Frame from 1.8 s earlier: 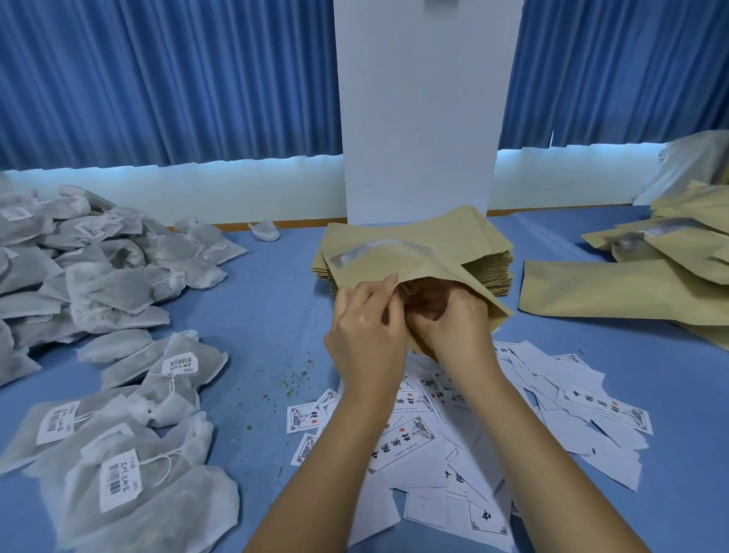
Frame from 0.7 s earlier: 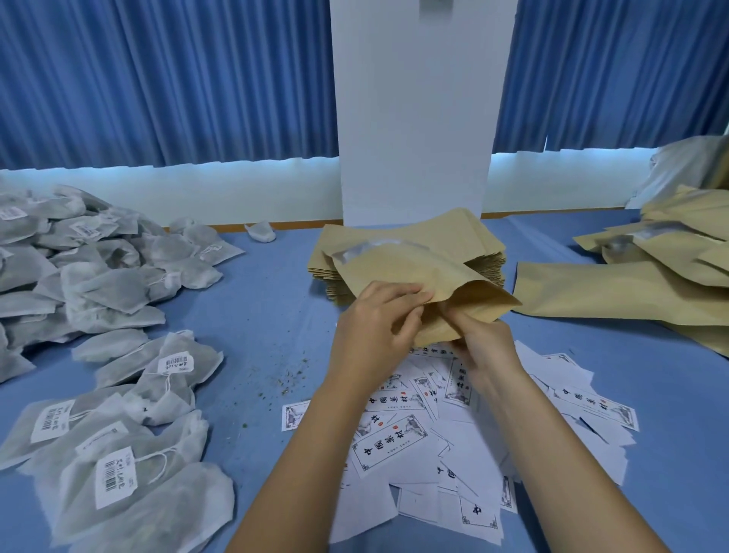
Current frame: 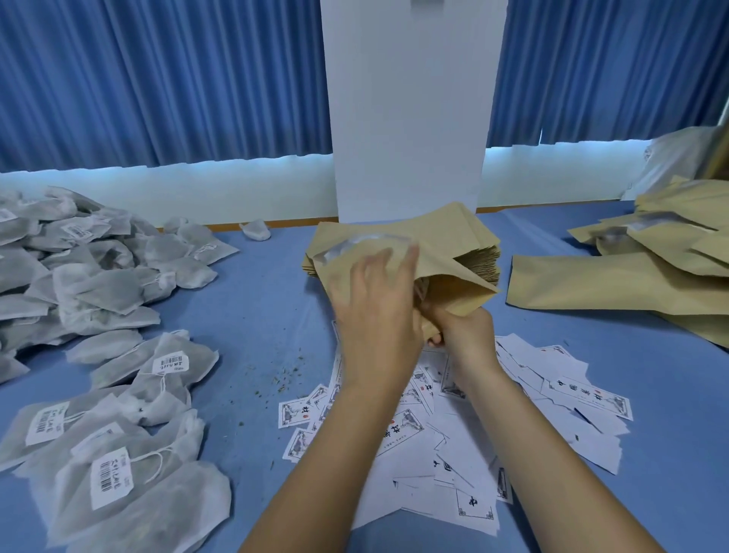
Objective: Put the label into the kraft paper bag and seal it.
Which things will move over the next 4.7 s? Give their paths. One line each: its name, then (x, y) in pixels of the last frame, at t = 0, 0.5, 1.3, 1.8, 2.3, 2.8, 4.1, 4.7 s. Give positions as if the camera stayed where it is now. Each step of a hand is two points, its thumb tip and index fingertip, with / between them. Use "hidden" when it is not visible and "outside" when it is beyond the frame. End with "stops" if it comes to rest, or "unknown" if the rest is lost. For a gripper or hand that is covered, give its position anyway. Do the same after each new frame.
kraft paper bag with clear window: (410, 274) (392, 280) (385, 281) (392, 285) (377, 280) (382, 283) (417, 285) (427, 287)
left hand: (394, 304)/(406, 255) (426, 305)/(406, 309) (384, 305)/(392, 314) (412, 303)/(429, 372) (371, 311)/(369, 303) (378, 313)/(377, 306) (396, 317)/(391, 327) (405, 326)/(403, 333)
right hand: (424, 307)/(429, 310) (429, 320)/(421, 322) (447, 283)/(404, 285) (441, 305)/(435, 286) (428, 310)/(431, 307) (423, 311)/(429, 310) (408, 320)/(415, 315) (411, 327)/(416, 326)

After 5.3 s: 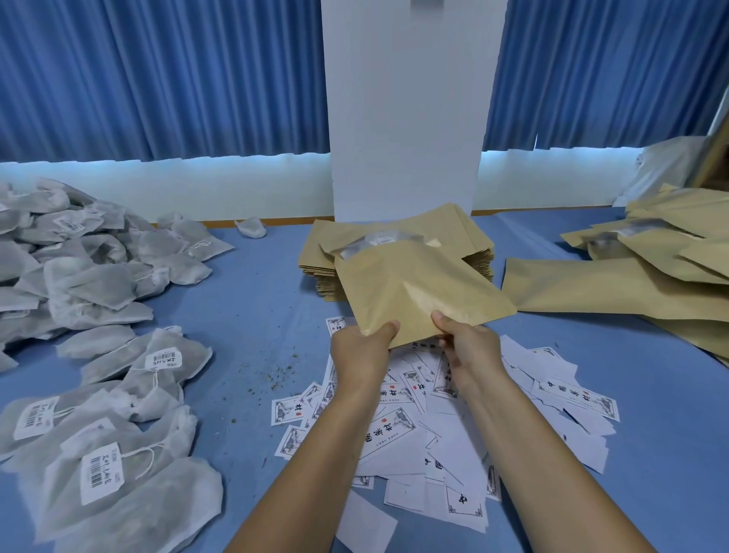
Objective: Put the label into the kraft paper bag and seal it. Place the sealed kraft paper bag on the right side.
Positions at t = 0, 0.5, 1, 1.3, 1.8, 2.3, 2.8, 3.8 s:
kraft paper bag with clear window: (415, 288) (415, 288) (410, 287) (413, 288) (398, 291) (400, 281) (689, 289) outside
left hand: (394, 320)/(390, 327) (397, 319)/(392, 330) (388, 318)/(385, 327) (390, 318)/(387, 328) (381, 313)/(368, 319) (360, 314)/(347, 293) (569, 311)/(571, 293) outside
right hand: (431, 316)/(439, 313) (443, 312)/(456, 312) (460, 309)/(469, 312) (471, 309)/(481, 310) (470, 315)/(475, 318) (462, 317)/(455, 289) outside outside

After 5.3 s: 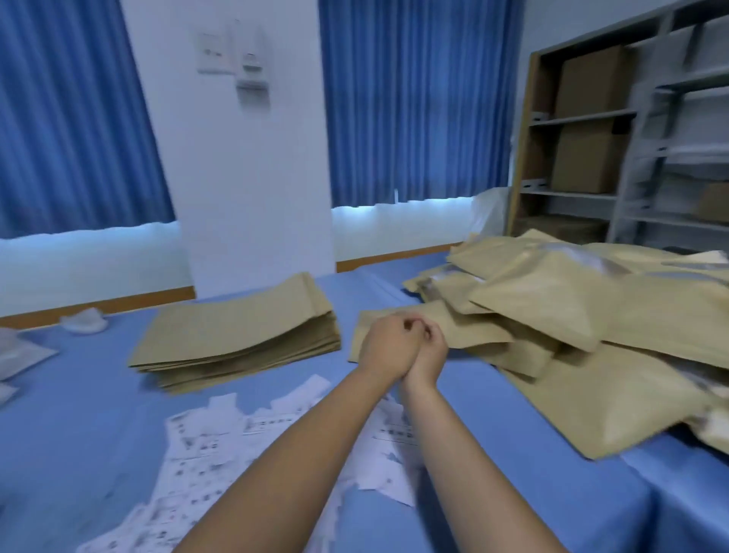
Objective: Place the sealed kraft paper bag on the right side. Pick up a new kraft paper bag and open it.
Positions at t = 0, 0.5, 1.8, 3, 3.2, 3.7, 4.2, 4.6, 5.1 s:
plain kraft paper bag: (233, 323) (228, 321) (158, 370) (151, 375) (129, 362) (147, 390) (153, 396) stops
left hand: (417, 321)/(426, 329) (250, 359)/(258, 355) (212, 429)/(220, 426) (132, 432)/(163, 373) (127, 433)/(174, 377) outside outside outside/(56, 537) outside/(45, 544)
right hand: (416, 324)/(412, 318) (313, 372)/(303, 373) (208, 426)/(201, 409) (266, 413)/(238, 409) (263, 411)/(229, 406) (211, 396)/(221, 384) (216, 411)/(224, 402) (216, 411)/(208, 410) (222, 412)/(208, 416)

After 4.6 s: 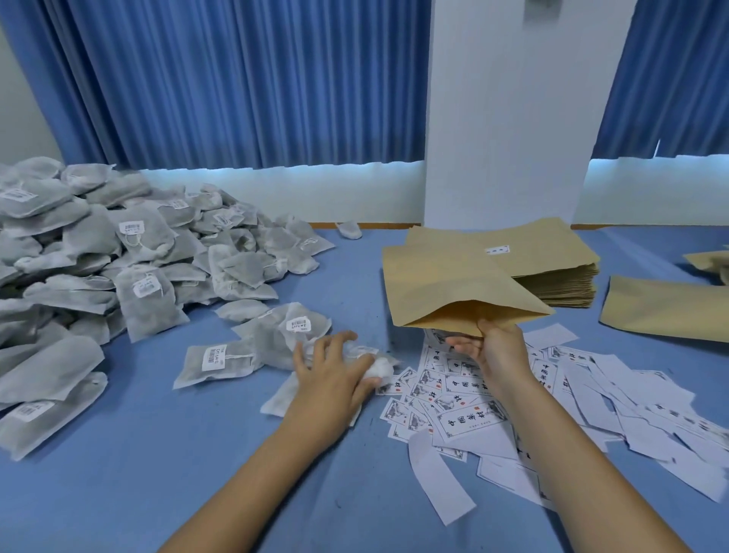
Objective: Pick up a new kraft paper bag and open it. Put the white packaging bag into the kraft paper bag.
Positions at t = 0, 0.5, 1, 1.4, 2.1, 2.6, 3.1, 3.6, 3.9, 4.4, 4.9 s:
plain kraft paper bag: (458, 287) (462, 289) (473, 284) (455, 279) (460, 284) (446, 272) (458, 293) (427, 282) (425, 246) (412, 259) (401, 275)
bunch of white mesh sachets: (330, 379) (331, 370) (415, 291) (484, 317) (474, 345) (448, 319) (414, 329) (403, 331) (414, 330) (423, 310) (430, 292)
left hand: (376, 372)/(369, 361) (371, 378)/(361, 363) (380, 252)/(395, 257) (484, 343)/(476, 308) (454, 345)/(463, 350) (428, 316)/(435, 294) (414, 277)/(414, 286) (415, 319)/(409, 320) (433, 290)/(432, 285) (414, 300)/(410, 293) (420, 313)/(416, 305)
right hand: (478, 319)/(471, 316) (483, 322)/(474, 320) (468, 321)/(459, 318) (508, 331)/(459, 330) (488, 318)/(466, 321) (462, 315)/(438, 326) (419, 336)/(412, 370) (416, 340)/(410, 318) (432, 324)/(428, 323) (439, 329)/(426, 303) (440, 332)/(434, 317)

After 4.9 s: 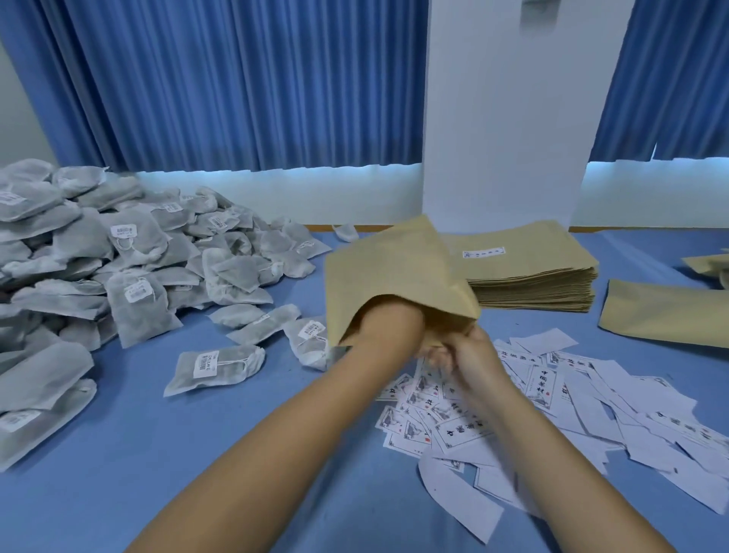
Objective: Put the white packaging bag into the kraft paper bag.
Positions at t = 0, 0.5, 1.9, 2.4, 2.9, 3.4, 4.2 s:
plain kraft paper bag: (396, 279) (445, 277) (453, 279) (433, 276) (395, 289) (446, 273) (445, 278)
bunch of white mesh sachets: (424, 298) (432, 282) (439, 282) hidden hidden hidden hidden
small bunch of white mesh sachets: (294, 334) (297, 328) (336, 332) (453, 323) (447, 299) (443, 280) (443, 282)
left hand: (416, 319)/(412, 310) (344, 345)/(332, 331) (364, 344)/(333, 321) (455, 295)/(452, 309) (391, 331)/(388, 303) (469, 374)/(469, 376) (453, 495)/(457, 476)
right hand: (437, 338)/(430, 322) (463, 316)/(463, 297) (467, 316)/(469, 298) (453, 321)/(444, 304) (417, 350)/(406, 308) (464, 323)/(460, 299) (464, 322)/(462, 302)

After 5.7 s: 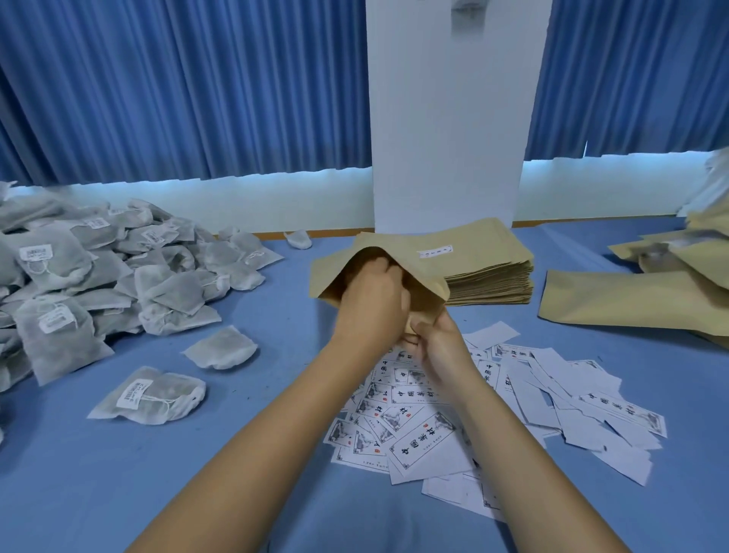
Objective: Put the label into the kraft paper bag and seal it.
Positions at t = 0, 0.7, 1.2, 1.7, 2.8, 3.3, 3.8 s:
plain kraft paper bag: (382, 274) (413, 280) (390, 297) (400, 298) (414, 303) (425, 306) (413, 302)
left hand: (399, 281)/(400, 279) (408, 311)/(434, 354) (377, 327)/(375, 329) (382, 328)/(387, 325) (399, 335)/(403, 342) (386, 331)/(396, 340) (362, 322)/(372, 339)
right hand: (406, 322)/(403, 291) (440, 307)/(430, 296) (429, 334)/(435, 334) (433, 330)/(440, 334) (402, 341)/(411, 336) (402, 342)/(414, 340) (442, 323)/(451, 329)

